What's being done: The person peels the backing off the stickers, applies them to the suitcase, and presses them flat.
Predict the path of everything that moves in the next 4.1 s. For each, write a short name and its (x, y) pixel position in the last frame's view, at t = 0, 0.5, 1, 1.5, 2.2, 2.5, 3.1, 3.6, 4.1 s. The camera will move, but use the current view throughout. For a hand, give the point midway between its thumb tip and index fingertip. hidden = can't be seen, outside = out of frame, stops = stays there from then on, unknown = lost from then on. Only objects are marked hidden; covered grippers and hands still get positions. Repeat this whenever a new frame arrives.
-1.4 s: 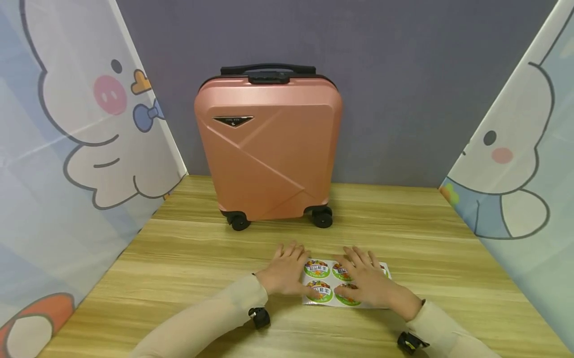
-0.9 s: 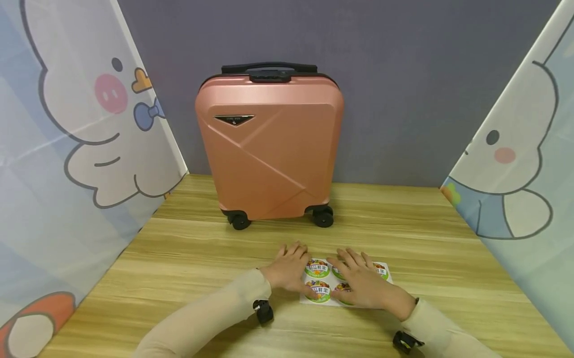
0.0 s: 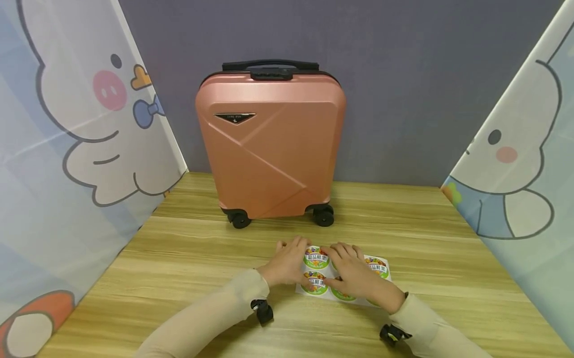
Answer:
white sticker sheet: (343, 275) (347, 276) (350, 268) (351, 262) (351, 263) (352, 264) (351, 263) (350, 264) (351, 268)
oval fruit sticker: (317, 258) (317, 259) (321, 251) (324, 249) stops
left hand: (314, 272) (313, 265) (315, 256) (318, 255) stops
right hand: (323, 269) (324, 268) (323, 257) (323, 251) (323, 248) stops

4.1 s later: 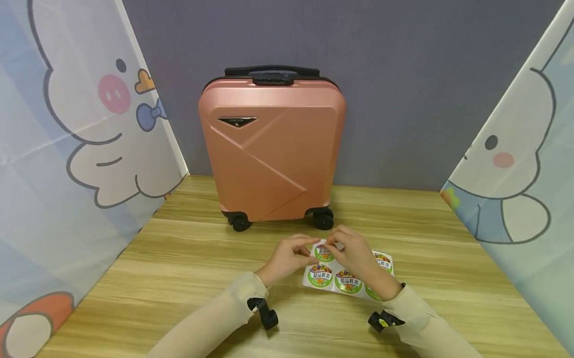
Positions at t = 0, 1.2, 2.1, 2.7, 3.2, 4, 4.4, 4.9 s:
oval fruit sticker: hidden hidden hidden (355, 256) (354, 258) (349, 259) (347, 260) (344, 262)
left hand: (320, 255) (319, 255) (317, 255) (317, 252) (315, 254) (307, 258) (304, 258) (308, 251)
right hand: (327, 250) (332, 246) stops

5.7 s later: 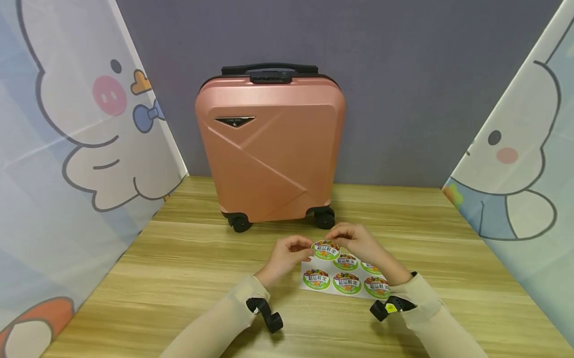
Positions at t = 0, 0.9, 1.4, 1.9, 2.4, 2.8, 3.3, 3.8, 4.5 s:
oval fruit sticker: (326, 251) (321, 232) (317, 218) (313, 201) (310, 186) (309, 172) (306, 155) (305, 139) (303, 123)
left hand: (315, 253) (307, 234) (303, 218) (298, 199) (295, 184) (293, 172) (291, 158) (290, 143) (288, 130)
right hand: (330, 244) (330, 221) (328, 206) (324, 189) (323, 175) (322, 160) (318, 145) (318, 129) (317, 111)

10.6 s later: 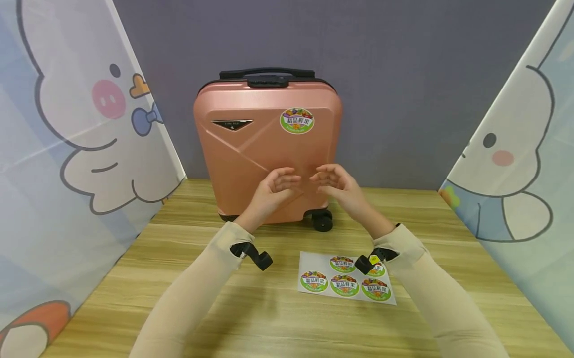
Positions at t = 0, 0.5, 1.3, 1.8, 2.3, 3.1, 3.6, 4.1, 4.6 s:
white sticker sheet: (343, 274) (343, 274) (343, 274) (343, 274) (344, 273) (343, 272) (341, 270) (340, 266) (338, 261)
oval fruit sticker: (343, 264) (343, 264) (343, 264) (343, 264) (341, 261) (338, 261) (337, 257) (337, 252) (336, 249)
left hand: (295, 180) (307, 207) (320, 242) (331, 262) (329, 262) (327, 259) (326, 252) (325, 244) (326, 240)
right hand: (319, 178) (330, 199) (341, 237) (343, 253) (343, 260) (337, 262) (334, 261) stops

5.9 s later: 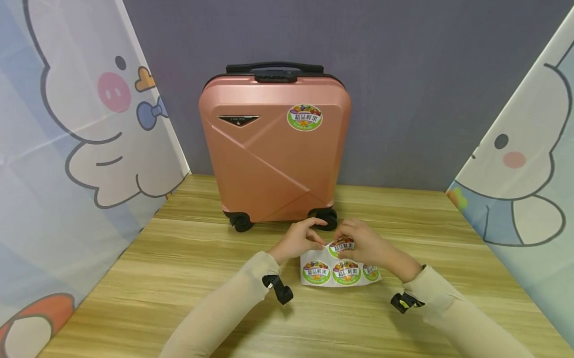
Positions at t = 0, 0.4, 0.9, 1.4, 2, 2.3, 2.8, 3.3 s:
white sticker sheet: (344, 262) (343, 263) (343, 262) (343, 261) (341, 262) (341, 260) (336, 269) (335, 271)
left hand: (327, 239) (325, 239) (326, 238) (326, 239) (324, 242) (322, 243) (317, 249) (325, 244)
right hand: (338, 254) (338, 253) (344, 243) (346, 242) (349, 239) (352, 238) (349, 235) (347, 234)

